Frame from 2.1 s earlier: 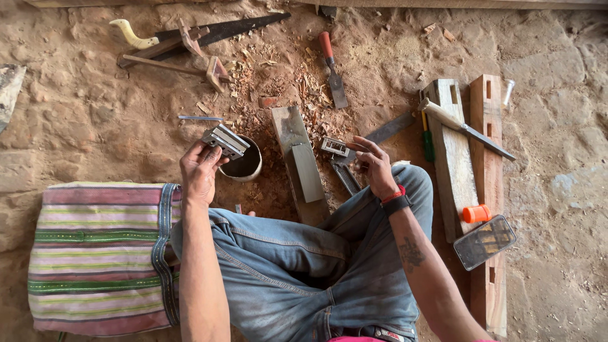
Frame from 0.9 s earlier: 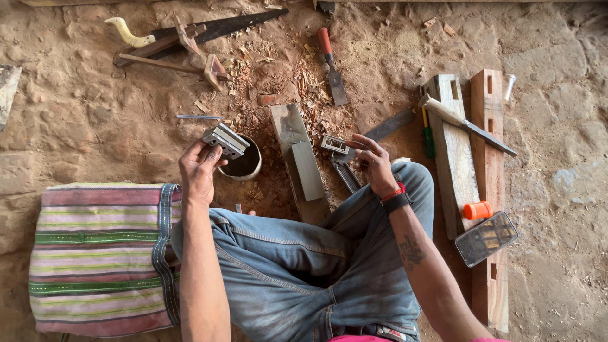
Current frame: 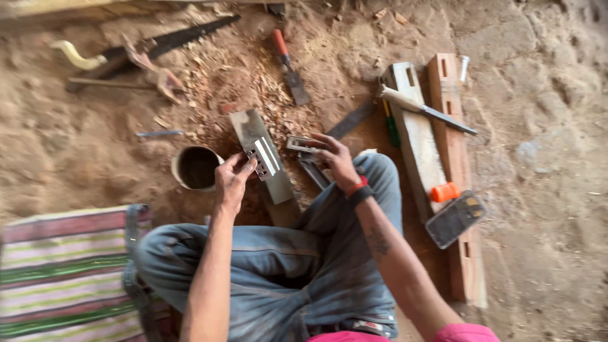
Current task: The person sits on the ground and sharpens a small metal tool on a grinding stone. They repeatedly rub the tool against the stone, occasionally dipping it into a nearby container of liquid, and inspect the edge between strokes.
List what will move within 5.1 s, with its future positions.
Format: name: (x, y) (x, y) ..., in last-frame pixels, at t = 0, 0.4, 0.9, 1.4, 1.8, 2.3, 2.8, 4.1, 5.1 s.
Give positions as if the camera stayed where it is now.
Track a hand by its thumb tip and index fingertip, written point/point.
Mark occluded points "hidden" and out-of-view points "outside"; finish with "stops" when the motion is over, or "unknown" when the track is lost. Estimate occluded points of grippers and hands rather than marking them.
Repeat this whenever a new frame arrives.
metal blade-holder jig with planer blades: (263, 159) (283, 175) (280, 180) (277, 182) (277, 182) (276, 182) (273, 187) (263, 148) (259, 148)
left hand: (254, 161)/(254, 152) (279, 176)/(276, 165) (274, 183)/(274, 172) (268, 186)/(269, 176) (267, 188)/(269, 176) (268, 187)/(266, 174) (260, 187)/(270, 183) (261, 163)/(261, 151) (259, 162)/(259, 150)
right hand: (316, 151)/(312, 135) (297, 166)/(290, 157) (288, 187)/(283, 177) (288, 200)/(282, 180) (287, 199)/(280, 177) (288, 184)/(285, 179) (285, 184)/(282, 179) (278, 190)/(270, 150) (271, 187)/(264, 151)

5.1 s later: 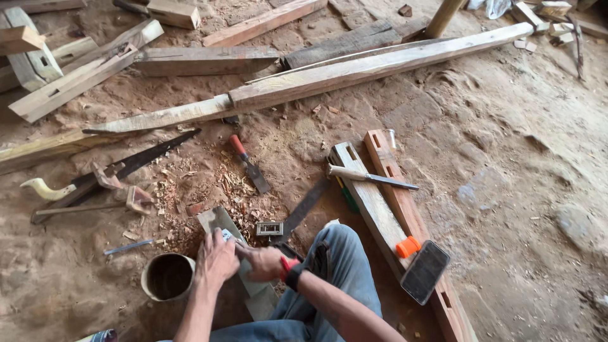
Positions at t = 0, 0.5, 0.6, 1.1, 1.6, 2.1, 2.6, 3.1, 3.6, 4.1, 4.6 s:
metal blade-holder jig with planer blades: (232, 242) (230, 233) (240, 250) (240, 253) (248, 262) (247, 264) (248, 269) (249, 276) (251, 278) (249, 279) (230, 246)
left hand: (233, 257)/(232, 245) (234, 251)/(234, 239) (241, 267)/(242, 259) (246, 264)/(241, 251) (246, 275)/(244, 264) (247, 271)/(240, 257) (247, 285)/(244, 274) (246, 290)/(243, 284) (250, 285)/(244, 268) (248, 290)/(245, 283) (231, 261)/(226, 244)
right hand: (249, 280)/(236, 244) (244, 273)/(255, 256) (258, 292)/(246, 259) (267, 299)/(250, 258) (268, 300)/(253, 257) (266, 309)/(249, 264) (263, 327)/(254, 273) (266, 333)/(257, 282) (257, 340)/(256, 281) (257, 337)/(254, 279) (252, 254)/(250, 231)

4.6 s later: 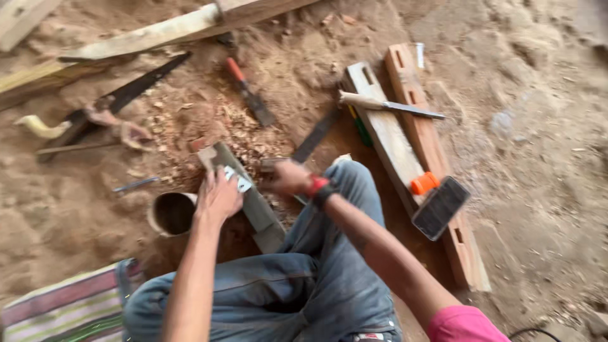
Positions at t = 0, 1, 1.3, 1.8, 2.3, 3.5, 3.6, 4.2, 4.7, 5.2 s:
metal blade-holder jig with planer blades: (237, 180) (249, 202) stops
screwdriver with green handle and yellow shaft: (358, 121) (351, 129) (330, 131) (276, 223) (308, 239) (284, 276) (283, 278) (277, 291) (278, 302) (265, 314)
left hand: (239, 194)/(233, 178) (250, 232)/(242, 217) (268, 233)/(262, 217) (287, 233)/(276, 213) (301, 253)/(298, 236) (287, 280)/(286, 267) (287, 281)/(287, 269) (284, 295)/(275, 282) (278, 309)/(274, 305) (263, 305)/(266, 298)
right hand: (259, 188)/(256, 165) (352, 139)/(359, 137) (330, 127)/(331, 133) (289, 233)/(282, 224) (319, 177)/(321, 186) (293, 277)/(282, 264) (294, 276)/(283, 265) (290, 288)/(273, 281) (288, 312)/(257, 320) (278, 313)/(257, 313)

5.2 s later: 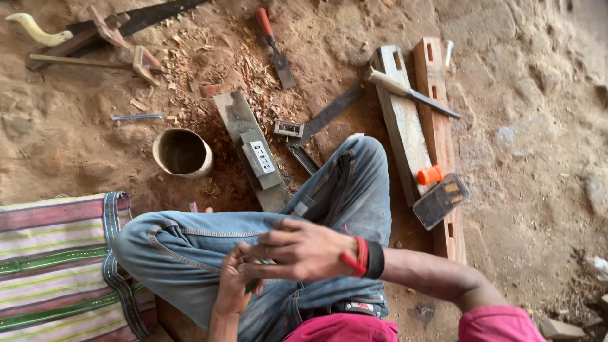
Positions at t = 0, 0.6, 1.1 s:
metal blade-holder jig with planer blades: (259, 158) (260, 152) (281, 167)
screwdriver with green handle and yellow shaft: (266, 263) (249, 234) (254, 228)
left hand: (253, 261)/(255, 257) (241, 244)/(241, 237) (249, 237)/(249, 228)
right hand: (276, 266)/(258, 261) (253, 168)/(248, 133) (278, 161)/(280, 135)

